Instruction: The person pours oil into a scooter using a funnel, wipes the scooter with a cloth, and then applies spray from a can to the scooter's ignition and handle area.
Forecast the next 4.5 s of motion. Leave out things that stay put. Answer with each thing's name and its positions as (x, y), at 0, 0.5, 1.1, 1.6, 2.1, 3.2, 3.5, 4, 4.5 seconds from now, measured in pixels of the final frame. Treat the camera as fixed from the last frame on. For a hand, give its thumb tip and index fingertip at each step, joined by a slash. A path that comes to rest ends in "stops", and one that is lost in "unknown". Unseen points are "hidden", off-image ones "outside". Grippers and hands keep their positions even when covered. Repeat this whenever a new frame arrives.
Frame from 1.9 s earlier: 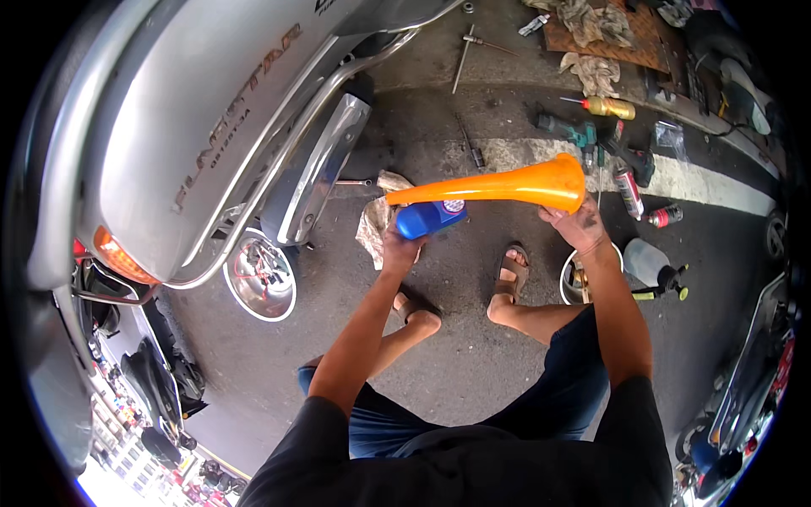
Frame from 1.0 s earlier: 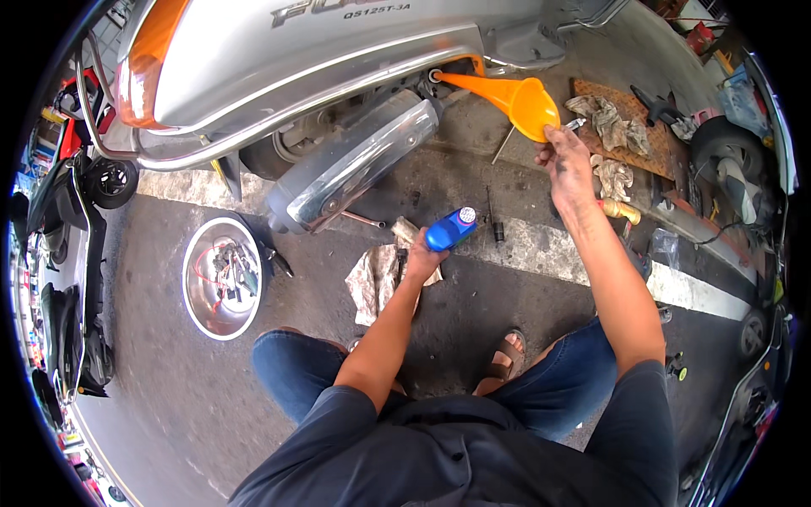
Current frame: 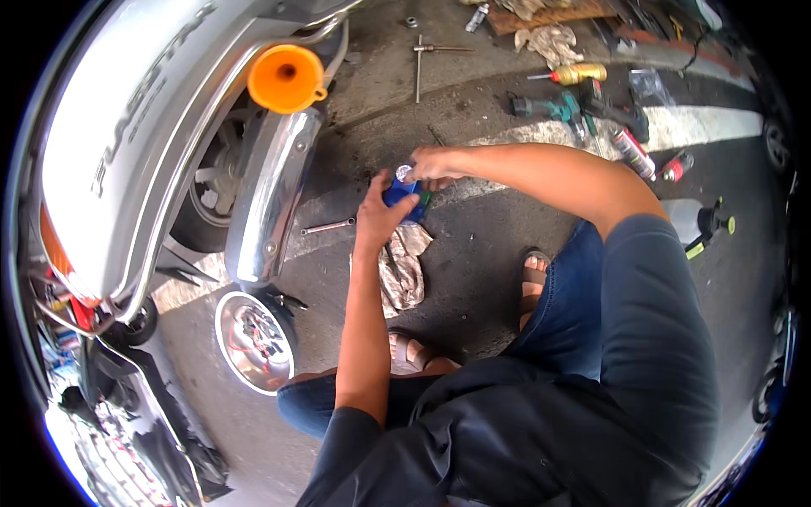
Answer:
blue oil bottle: (404, 198) (414, 226) (434, 185) (422, 202) (433, 198) (432, 203) (433, 207) (434, 197) (440, 175)
oil bottle cap with white patterned top: (404, 174) (380, 202) (420, 172) (434, 163) (450, 168) (448, 177) (447, 180) hidden hidden
left hand: (406, 192)/(378, 173) (421, 215)/(375, 203) (457, 193)/(401, 178) (458, 193)/(411, 169) (454, 209)/(434, 167) (429, 219)/(423, 188) (432, 229)/(435, 185) (452, 199)/(405, 189) (443, 165)/(412, 169)
right hand: (402, 181)/(415, 183) (379, 206)/(393, 206) (424, 173)/(431, 179) (439, 163)/(444, 164) (449, 163)/(461, 165) (443, 190)/(445, 183) (443, 184)/(447, 178) (512, 161)/(515, 158) (439, 195)/(443, 167)

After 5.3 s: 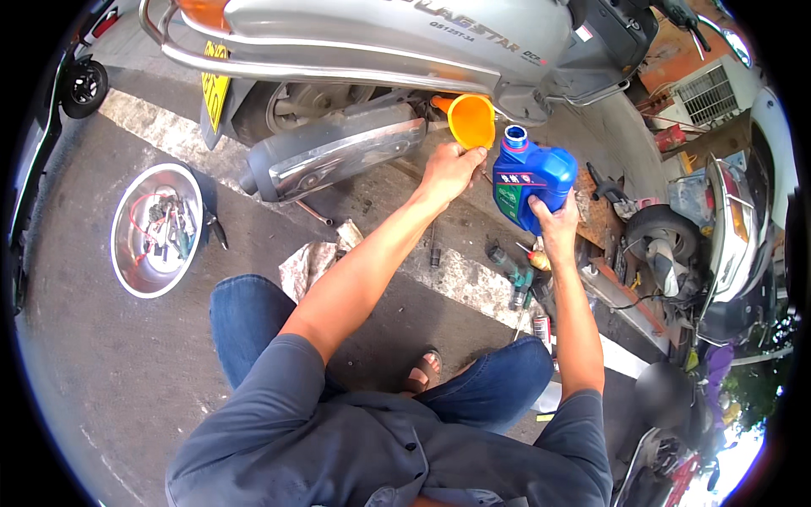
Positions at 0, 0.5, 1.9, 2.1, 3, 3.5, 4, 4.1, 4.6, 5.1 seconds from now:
blue oil bottle: (532, 181) (535, 163) (538, 154) (538, 155) (538, 157) (533, 170) (534, 165) (530, 161) stops
right hand: (534, 197)/(549, 178) (544, 181)/(559, 165) (554, 171)/(562, 145) (554, 170)/(562, 144) (555, 171)/(563, 148) (538, 185)/(554, 167) (542, 183)/(556, 163) (544, 182)/(556, 160) (553, 177)/(560, 150) (547, 180)/(559, 155)

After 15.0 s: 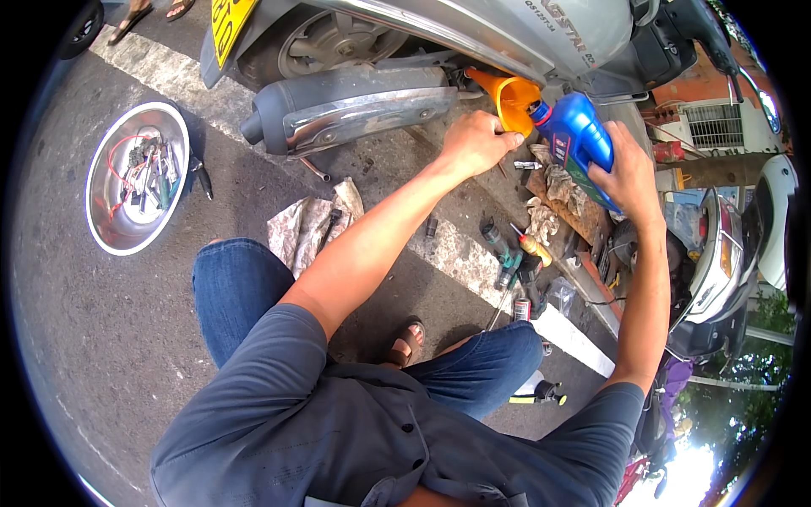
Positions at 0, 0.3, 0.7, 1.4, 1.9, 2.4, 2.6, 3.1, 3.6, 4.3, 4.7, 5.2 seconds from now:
orange long-spout funnel: (512, 101) (512, 101) (514, 102) (514, 102) (514, 101) (515, 102) (517, 102) (519, 99) (526, 101) stops
blue oil bottle: (579, 142) (578, 143) (578, 151) (578, 137) (579, 134) (579, 130) (580, 128) (584, 121) (589, 106) stops
right hand: (598, 165)/(604, 135) (597, 164)/(605, 136) (591, 168)/(602, 143) (599, 163)/(604, 131) (601, 159)/(605, 128) (602, 157)/(605, 125) (604, 155)/(605, 122) (602, 140)/(592, 102) (612, 119)/(594, 86) (614, 118)/(593, 81) unknown

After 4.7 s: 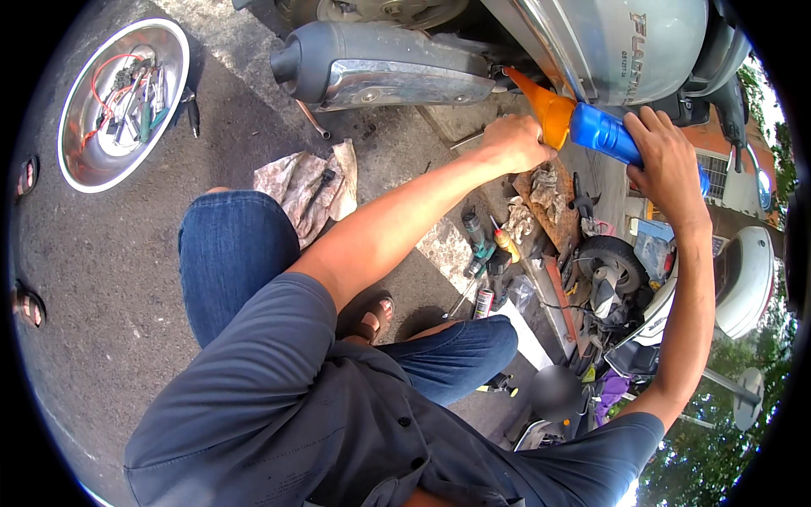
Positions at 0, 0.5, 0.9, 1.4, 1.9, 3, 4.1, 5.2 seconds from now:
orange long-spout funnel: (551, 113) (552, 113) (550, 112) (549, 111) (542, 108) (510, 88) (536, 103) (540, 109)
blue oil bottle: (625, 144) (625, 144) (623, 143) (624, 143) (604, 153) (449, 178) (442, 141) (442, 141)
left hand: (553, 156)/(540, 145) (554, 157)/(541, 146) (552, 157)/(541, 144) (552, 157)/(542, 145) (547, 154)/(539, 147) (451, 183)/(443, 148) (447, 146)/(427, 110) (446, 146)/(431, 111)

